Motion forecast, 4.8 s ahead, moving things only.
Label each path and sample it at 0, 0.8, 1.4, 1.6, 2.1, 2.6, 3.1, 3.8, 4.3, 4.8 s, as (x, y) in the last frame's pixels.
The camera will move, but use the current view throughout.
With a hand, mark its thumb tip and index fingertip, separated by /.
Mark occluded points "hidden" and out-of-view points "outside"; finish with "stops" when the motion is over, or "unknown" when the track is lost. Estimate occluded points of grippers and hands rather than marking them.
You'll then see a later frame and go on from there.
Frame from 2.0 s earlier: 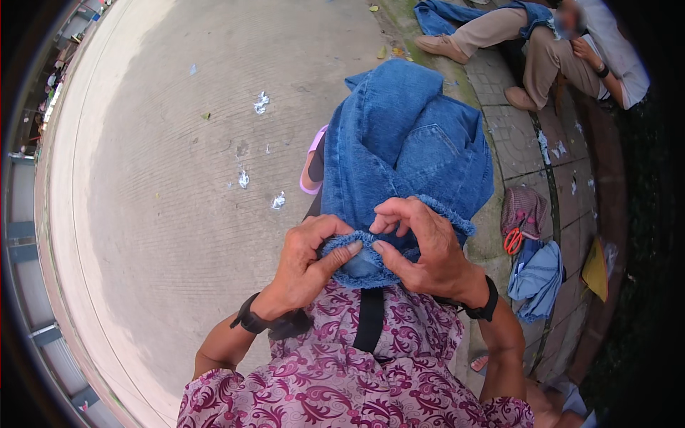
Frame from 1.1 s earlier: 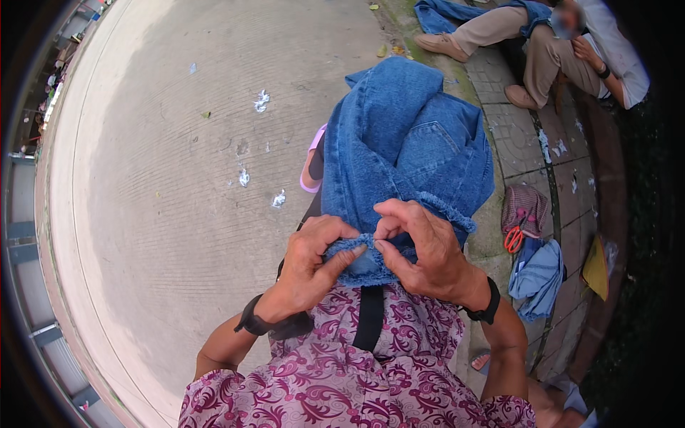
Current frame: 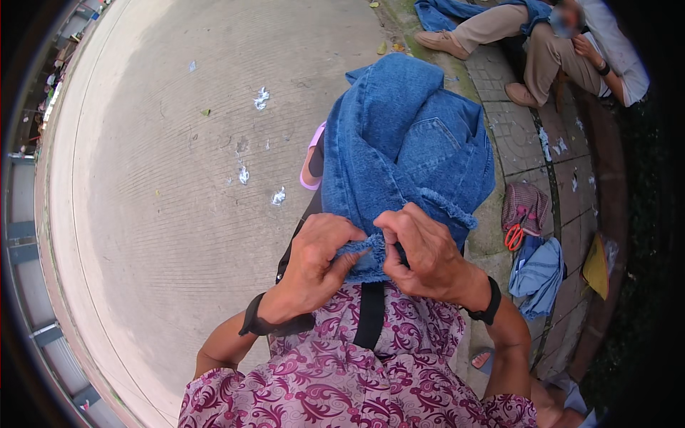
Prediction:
blue denim jeans with frayed hems: (402, 162) (403, 162) (403, 162) (402, 161) (401, 160) (402, 164) (403, 163) (435, 163) (436, 153) (426, 153)
left hand: (355, 255)/(359, 237) (353, 257)/(357, 239) (354, 248)/(356, 234) (355, 247)/(355, 233) (347, 243)/(346, 230) (343, 253)/(341, 239) (358, 257)/(353, 247) (384, 235)/(376, 229) (401, 220)/(383, 210) (401, 244)/(391, 227)
right hand: (398, 243)/(382, 218) (384, 244)/(388, 223) (381, 238)/(383, 217) (373, 229)/(379, 221) (382, 241)/(378, 224) (368, 240)/(364, 215) (421, 215)/(430, 198) (461, 240)/(470, 234) (506, 248)/(511, 250) (496, 242)/(497, 243)

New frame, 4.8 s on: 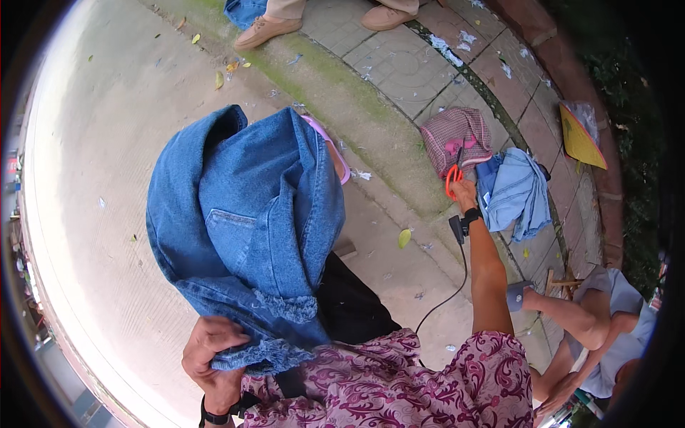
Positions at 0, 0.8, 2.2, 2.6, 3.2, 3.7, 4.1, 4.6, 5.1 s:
blue denim jeans with frayed hems: (246, 230) (216, 271) (220, 266) (221, 266) (219, 268) (221, 268) (222, 265) (220, 269) (214, 281)
orange-handled scissors: (456, 171) (324, 346) (274, 376) (279, 371) (283, 372) (269, 374) (266, 373) (273, 372) (280, 362)
left hand: (260, 349)/(245, 337) (272, 358)/(255, 341) (268, 338)/(254, 327) (266, 336)/(254, 326) (262, 338)/(255, 328) (261, 335)/(254, 325) (262, 332)/(258, 327) (262, 336)/(257, 326) (255, 349)/(248, 334)
right hand: (451, 184)/(453, 183) (384, 295)/(371, 276) (349, 319)/(348, 304) (353, 313)/(350, 305) (364, 312)/(347, 301) (349, 312)/(346, 304) (344, 312)/(344, 305) (344, 312)/(351, 305) (347, 308)/(345, 299)

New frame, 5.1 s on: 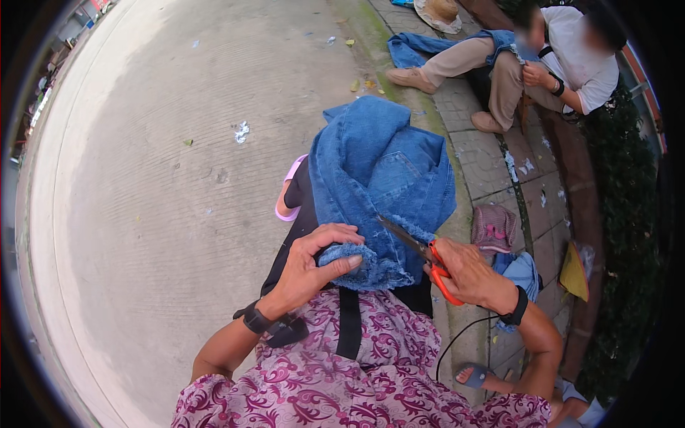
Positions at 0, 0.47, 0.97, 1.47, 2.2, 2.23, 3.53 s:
orange-handled scissors: (426, 254) (417, 260) (410, 260) (411, 256) (463, 226) (463, 227) (461, 269)
left hand: (358, 263)/(360, 247) (348, 269)/(358, 251) (352, 272)/(365, 256) (352, 269)/(362, 256) (329, 249)/(336, 234) (323, 247)/(330, 232) (295, 204)/(304, 199)
right hand: (429, 270)/(438, 257) (435, 276)/(438, 256) (431, 266)/(434, 248) (434, 258)/(440, 247) (451, 241)/(455, 236) (451, 240)/(454, 234) (457, 258)/(466, 267)

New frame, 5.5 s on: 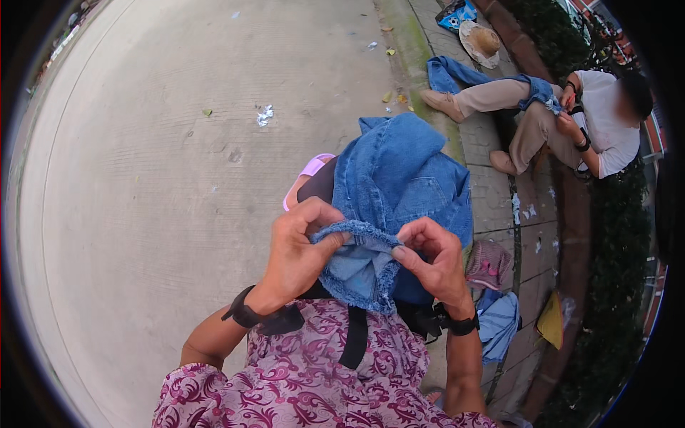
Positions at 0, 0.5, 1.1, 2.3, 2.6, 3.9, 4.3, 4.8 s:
blue denim jeans with frayed hems: (398, 203) (401, 213) (408, 214) (414, 215) (414, 215) (413, 212) stops
left hand: (357, 236)/(354, 223) (319, 275)/(325, 276) (359, 288)/(374, 280) (365, 307)/(381, 301) (364, 312)/(386, 299) (327, 263)/(339, 253) (334, 283)/(345, 284) (345, 259)/(346, 254)
right hand: (397, 246)/(398, 238) (416, 273)/(421, 273) (422, 276)/(428, 276) (449, 286)/(455, 282) (406, 301)/(415, 293) (467, 253)/(478, 252) (398, 272)/(401, 272) (406, 245)/(408, 237)

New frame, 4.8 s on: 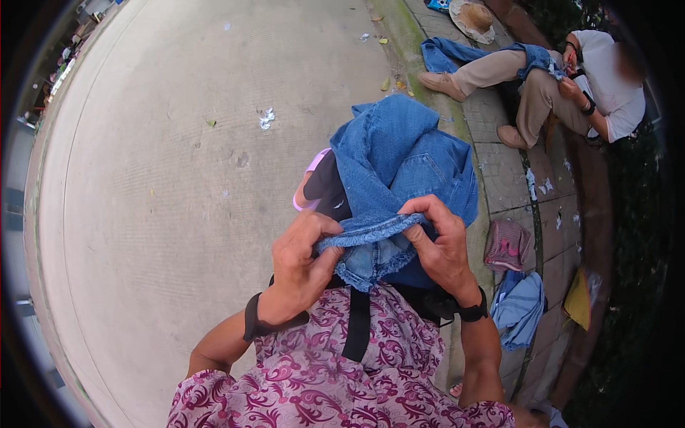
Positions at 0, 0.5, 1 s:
left hand: (339, 244)/(337, 238) (369, 245)/(371, 235) (385, 255)/(383, 242)
right hand: (400, 225)/(401, 216) (426, 201)/(416, 204) (400, 245)/(402, 240)

